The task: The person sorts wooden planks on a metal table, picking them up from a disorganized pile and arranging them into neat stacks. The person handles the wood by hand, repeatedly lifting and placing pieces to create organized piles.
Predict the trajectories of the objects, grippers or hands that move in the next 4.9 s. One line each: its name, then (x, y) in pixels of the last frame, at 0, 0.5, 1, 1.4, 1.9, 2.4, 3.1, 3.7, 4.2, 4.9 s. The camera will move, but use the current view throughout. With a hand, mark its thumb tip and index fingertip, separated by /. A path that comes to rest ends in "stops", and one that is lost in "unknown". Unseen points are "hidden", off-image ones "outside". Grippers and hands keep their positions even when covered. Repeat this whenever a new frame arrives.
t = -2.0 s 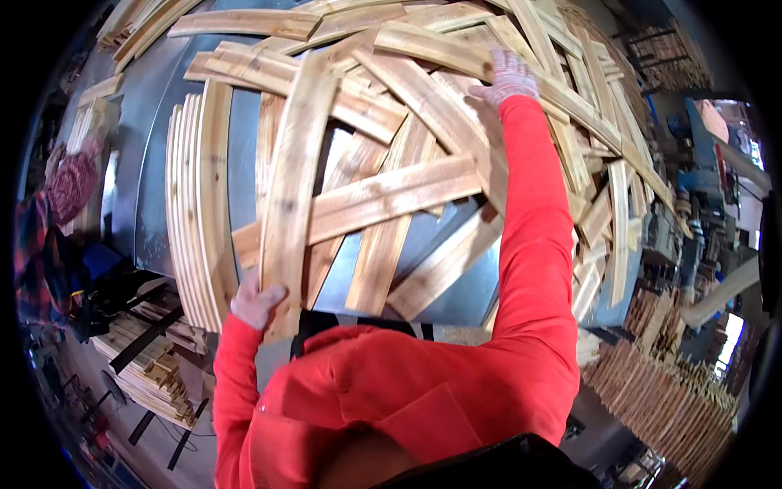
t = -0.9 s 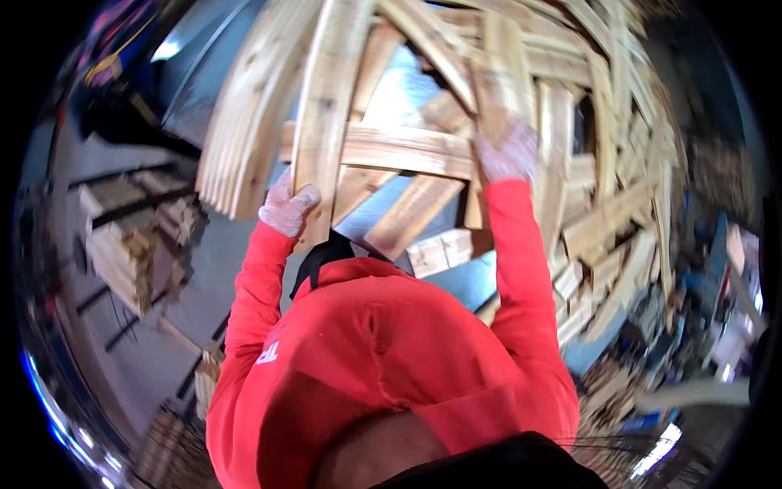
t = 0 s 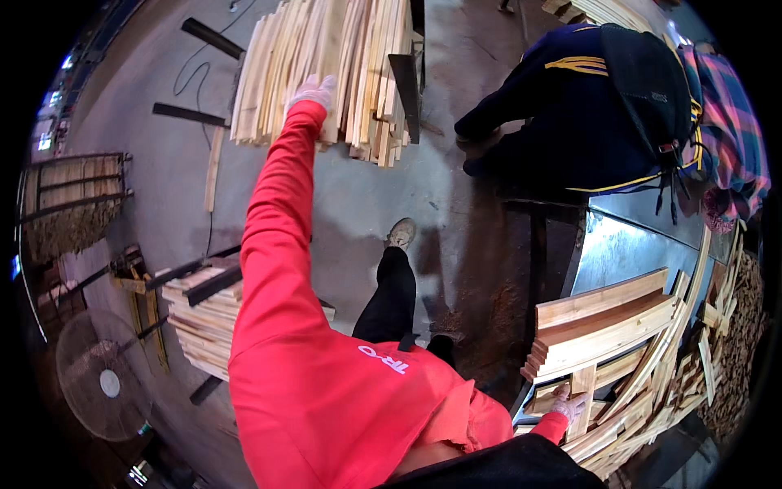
bunch of pale wooden planks: hidden hidden (570, 453) (588, 424) (578, 434) (582, 449) (565, 450) (560, 452) (563, 451) (628, 329)
left hand: (339, 82)/(331, 75) (481, 221)/(486, 183) (565, 448)/(557, 441) (574, 425)/(579, 412) (556, 438)/(563, 426) (559, 454)/(561, 448) (552, 457)/(556, 447) (549, 455)/(552, 443) (554, 451)/(559, 439) (607, 332)/(622, 300)
right hand: (567, 387)/(589, 395) (565, 416)/(586, 430) (556, 463)/(556, 445) (560, 429)/(577, 433) (592, 455)/(601, 464) (564, 468)/(577, 468) (566, 451)/(573, 450) (559, 474)/(563, 476) (582, 442)/(582, 454) (553, 444)/(558, 458)

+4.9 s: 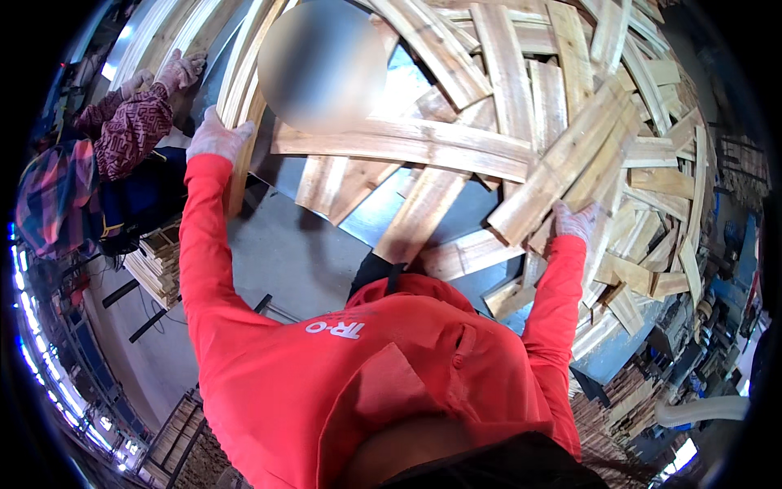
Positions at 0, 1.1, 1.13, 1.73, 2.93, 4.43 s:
pinkish wooden plank: (397, 141) (369, 142) (360, 139) (348, 138) (255, 113) (255, 113)
bunch of pale wooden planks: (242, 98) (255, 88) (255, 88) (255, 88) (255, 88) hidden
knotty tan wooden plank: hidden (565, 159) (565, 159) (575, 150) (425, 116) (365, 144)
orange-streaked wooden planks: hidden hidden hidden hidden (584, 173) (497, 137)
left hand: (251, 122)/(223, 109) (371, 175)/(371, 159) (358, 176)/(360, 160) (364, 153)/(357, 139) (421, 148)/(415, 145) (374, 149)/(368, 135)
right hand: (558, 203)/(599, 207) (426, 84)/(456, 45) (424, 88)/(450, 44) (499, 186)/(550, 184) (546, 185)/(588, 190) (478, 182)/(517, 162)

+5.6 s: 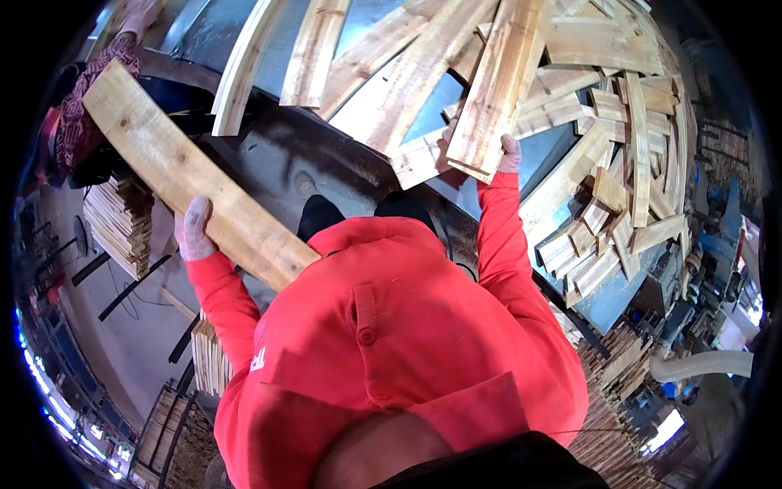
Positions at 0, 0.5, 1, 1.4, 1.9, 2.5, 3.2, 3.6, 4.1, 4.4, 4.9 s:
knotty tan wooden plank: (195, 177) (100, 251) (102, 268) (117, 187) hidden hidden hidden hidden hidden hidden hidden
orange-streaked wooden planks: (499, 79) (525, 48) (527, 44) (529, 40) (532, 36) (481, 98) (541, 139) (569, 162) (558, 123) (523, 59) (507, 5)
wooden plank with reddish grain: hidden hidden hidden hidden hidden hidden (510, 76) (489, 74) (490, 87) (480, 124) (480, 124)
left hand: (198, 202)/(196, 182) (135, 261)/(132, 245) (105, 268)/(105, 279) (109, 178)/(115, 192) (139, 202)/(137, 211) (464, 95)/(458, 90) (516, 78)/(528, 105) (481, 133)/(461, 76) (471, 112)/(449, 75) (521, 57)/(519, 45) (502, 5)/outside
right hand: (496, 134)/(476, 117) (466, 108)/(512, 112) (455, 124)/(485, 110) (485, 128)/(513, 116) (448, 115)/(502, 111) (445, 214)/(505, 189) (515, 201)/(493, 195) (531, 207)/(515, 210) (534, 189)/(527, 186) (519, 157)/(514, 157) (521, 78)/(517, 87)

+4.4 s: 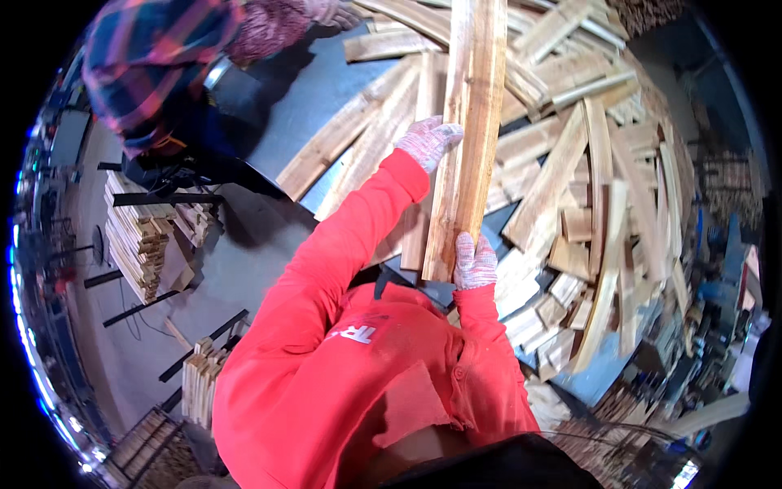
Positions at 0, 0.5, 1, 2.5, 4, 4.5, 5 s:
orange-streaked wooden planks: (469, 134) (464, 83) (468, 75) (474, 84) (542, 39) stops
left hand: (455, 136)/(457, 123) (441, 84)/(431, 68) (434, 108)/(427, 81) (449, 126)/(450, 118) (438, 202)/(411, 158) (432, 198)/(406, 157) (443, 204)/(417, 164)
right hand: (460, 234)/(462, 233) (455, 156)/(462, 165) (456, 141)/(464, 148) (481, 188)/(481, 177) (445, 249)/(470, 216) (554, 139)/(588, 131) (534, 100)/(547, 80)

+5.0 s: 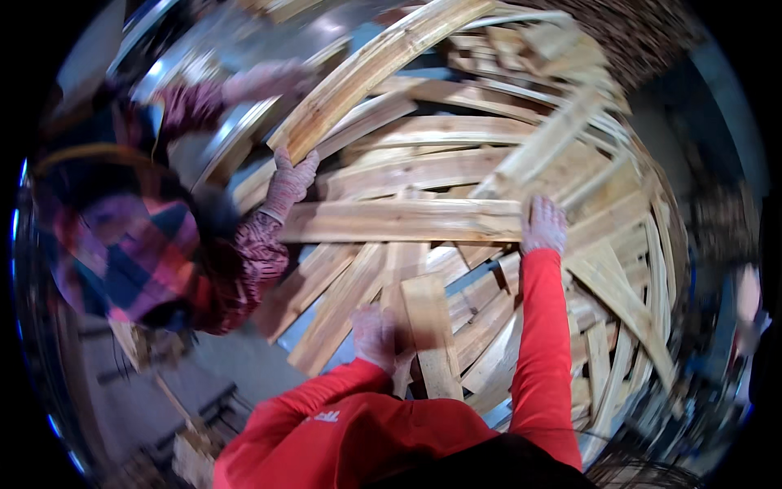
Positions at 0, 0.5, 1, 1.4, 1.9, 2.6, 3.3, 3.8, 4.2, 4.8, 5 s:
long light-brown wooden plank: (403, 220) (380, 220) (367, 221) (352, 219) (417, 238) (461, 334) (446, 363) (487, 362) (487, 362) (487, 362) hidden
wooden plank with reddish grain: (403, 275) (403, 275) (403, 275) (403, 275) (403, 275) (374, 309) (377, 311) (395, 338) (376, 350) (422, 372) (458, 401)
left hand: (417, 350)/(393, 306) (427, 344)/(403, 306) (429, 343)/(407, 305) (430, 341)/(409, 304) (426, 338)/(402, 301) (381, 287)/(367, 266) (372, 311)/(361, 290) (404, 343)/(399, 311) (383, 339)/(388, 325) (432, 361)/(436, 342) (447, 331)/(440, 308)
right hand: (522, 221)/(539, 194) (522, 246)/(538, 225) (505, 249)/(524, 226) (446, 241)/(455, 182) (504, 313)/(534, 265) (438, 414)/(484, 399) (458, 377)/(463, 359) (419, 405)/(464, 382) (439, 442)/(467, 414) (405, 435)/(441, 412) (452, 478)/(470, 450)

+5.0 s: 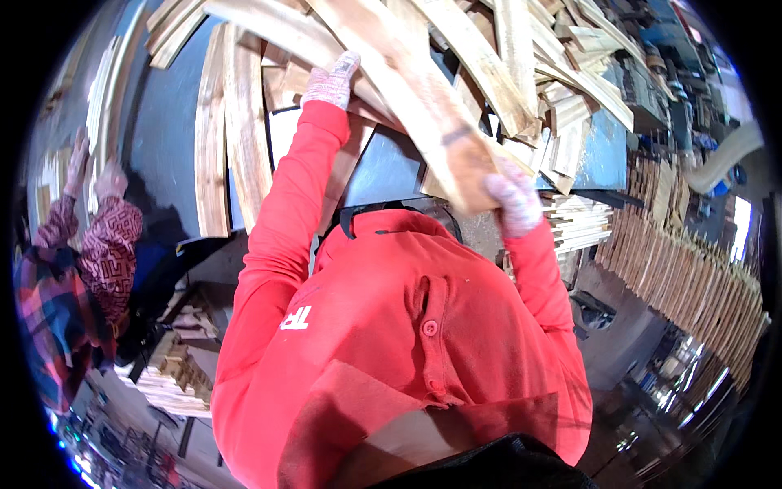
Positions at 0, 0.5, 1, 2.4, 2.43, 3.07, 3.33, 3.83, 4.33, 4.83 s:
wooden plank with reddish grain: (409, 98) (633, 225) (634, 201) hidden hidden hidden hidden hidden hidden hidden
yellow-tan wooden plank: hidden hidden hidden (431, 121) (429, 126) (383, 128) (386, 133) (359, 173) (355, 174) (290, 166)
reddish-brown wooden plank: hidden hidden hidden (505, 74) (505, 74) (465, 97) hidden hidden hidden hidden
golden-brown wooden plank: hidden hidden hidden hidden hidden hidden hidden hidden (410, 135) (384, 74)
left hand: (349, 66)/(335, 65) (542, 113)/(588, 106) (598, 89)/(588, 54) (431, 148)/(410, 132) (435, 151)/(414, 133) (409, 144)/(406, 138) (409, 139)/(401, 130) (350, 160)/(343, 154) (356, 168)/(349, 160) (316, 180)/(299, 170)
right hand: (486, 183)/(478, 147) (662, 293)/(651, 247) (588, 246)/(590, 232) (584, 152)/(595, 133) (571, 134)/(583, 111) (535, 197)/(541, 184) (465, 163)/(456, 140) (418, 154)/(409, 92) (460, 152)/(460, 135) (437, 86)/(439, 69)

